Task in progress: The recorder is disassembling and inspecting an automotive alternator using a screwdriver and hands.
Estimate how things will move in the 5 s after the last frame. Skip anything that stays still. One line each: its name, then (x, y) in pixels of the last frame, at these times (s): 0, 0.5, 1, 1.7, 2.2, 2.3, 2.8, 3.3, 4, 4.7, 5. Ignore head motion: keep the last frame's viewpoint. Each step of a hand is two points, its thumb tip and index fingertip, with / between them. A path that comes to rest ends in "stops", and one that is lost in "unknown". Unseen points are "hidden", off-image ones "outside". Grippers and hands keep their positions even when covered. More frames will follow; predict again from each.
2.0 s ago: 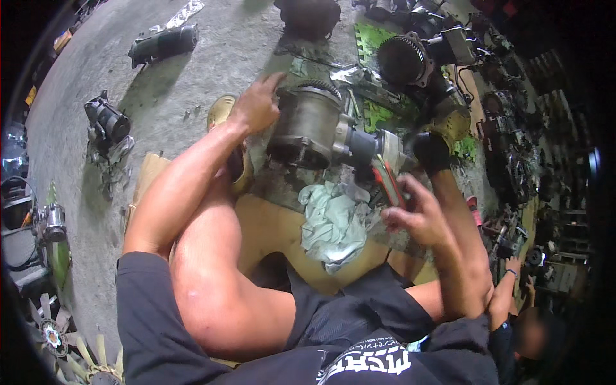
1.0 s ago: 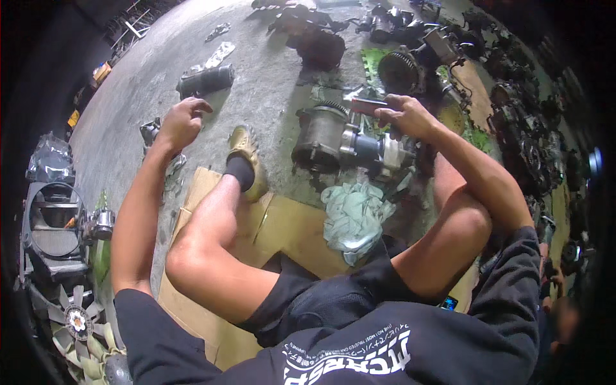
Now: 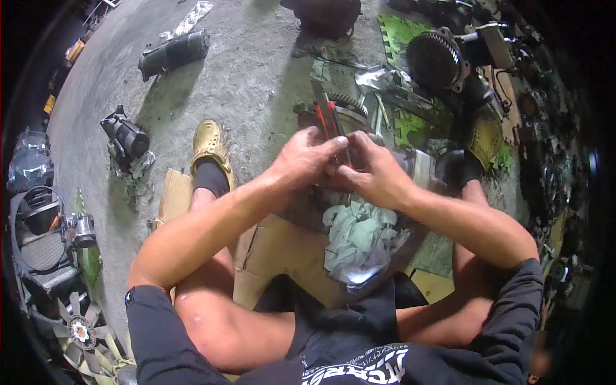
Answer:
red and black utility knife: (328, 120) (298, 128) (305, 124) (303, 125) (302, 122) (305, 123) (293, 127) (290, 130) (281, 126) (283, 128) (287, 131)
left hand: (343, 139)/(343, 142) (300, 135)/(288, 133) (305, 133)/(292, 135) (306, 137)/(291, 134) (307, 133)/(292, 133) (305, 128)/(292, 139) (292, 121)/(289, 132) (292, 125)/(283, 126) (284, 127)/(275, 125) stops
right hand: (338, 165)/(344, 147) (408, 170)/(404, 157) stops

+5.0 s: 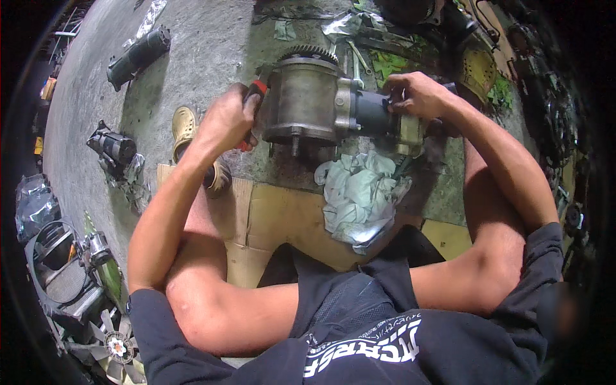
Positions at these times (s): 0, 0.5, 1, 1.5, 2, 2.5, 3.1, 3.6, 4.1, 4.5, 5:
left hand: (253, 93)/(244, 98) (253, 94)/(246, 98) (249, 94)/(243, 96) (248, 90)/(242, 101) (257, 91)/(250, 99) (257, 94)/(249, 104) (259, 87)/(251, 75) stops
right hand: (395, 113)/(387, 95) (400, 129)/(401, 85) (398, 130)/(399, 85) (403, 131)/(399, 87) (412, 135)/(398, 87) stops

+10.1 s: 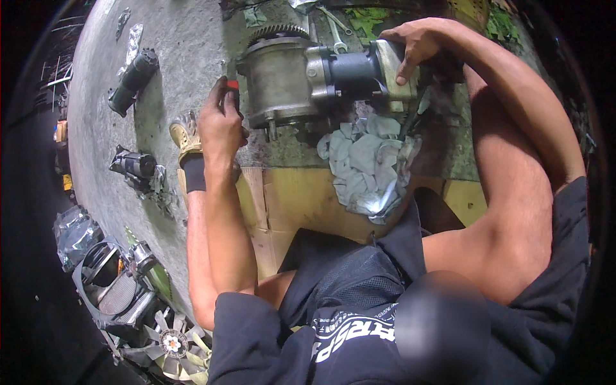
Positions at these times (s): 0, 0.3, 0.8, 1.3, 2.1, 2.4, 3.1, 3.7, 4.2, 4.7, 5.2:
left hand: (227, 91)/(222, 76) (230, 94)/(225, 79) (232, 92)/(226, 78) (230, 96)/(224, 83) (237, 99)/(225, 83) (242, 97)/(231, 81) (236, 99)/(223, 82) stops
right hand: (405, 86)/(380, 43) (406, 86)/(380, 44) (406, 85)/(381, 43) (406, 86)/(382, 45) (405, 83)/(381, 41) (406, 85)/(380, 43) (406, 85)/(382, 44) (406, 83)/(383, 41) (399, 83)/(385, 47) (401, 83)/(388, 54) (401, 85)/(387, 59)

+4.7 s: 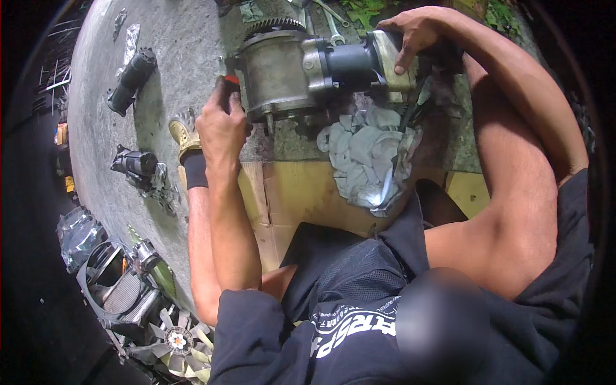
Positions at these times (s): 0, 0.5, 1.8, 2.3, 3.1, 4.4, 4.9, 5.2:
red and black utility knife: (231, 87) (229, 86) (217, 82) (223, 80) (228, 82) (213, 85) (226, 85) (223, 87)
left hand: (233, 92)/(220, 77) (233, 92)/(220, 77) (222, 91)/(216, 81) (224, 87)/(216, 75) (228, 86)/(221, 78) (221, 89)/(213, 79) (228, 92)/(221, 80) (229, 89)/(218, 75)
right hand: (400, 74)/(386, 45) (400, 76)/(385, 50) (404, 74)/(380, 32) stops

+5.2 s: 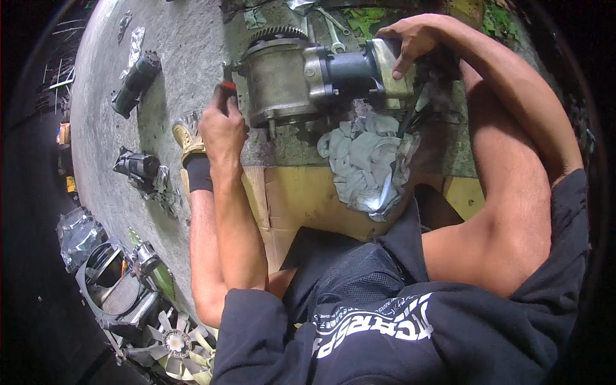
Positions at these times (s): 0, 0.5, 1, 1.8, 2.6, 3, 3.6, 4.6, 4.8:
red and black utility knife: (227, 92) (231, 88) (233, 86) (234, 89) (232, 89) (228, 89) (233, 87) stops
left hand: (233, 94)/(223, 81) (236, 94)/(230, 82) (235, 95)/(227, 82) (234, 96)/(225, 85) (235, 100)/(231, 91) (230, 94)/(223, 84) (236, 92)/(225, 81) (236, 93)/(230, 81) (240, 90)/(230, 78)

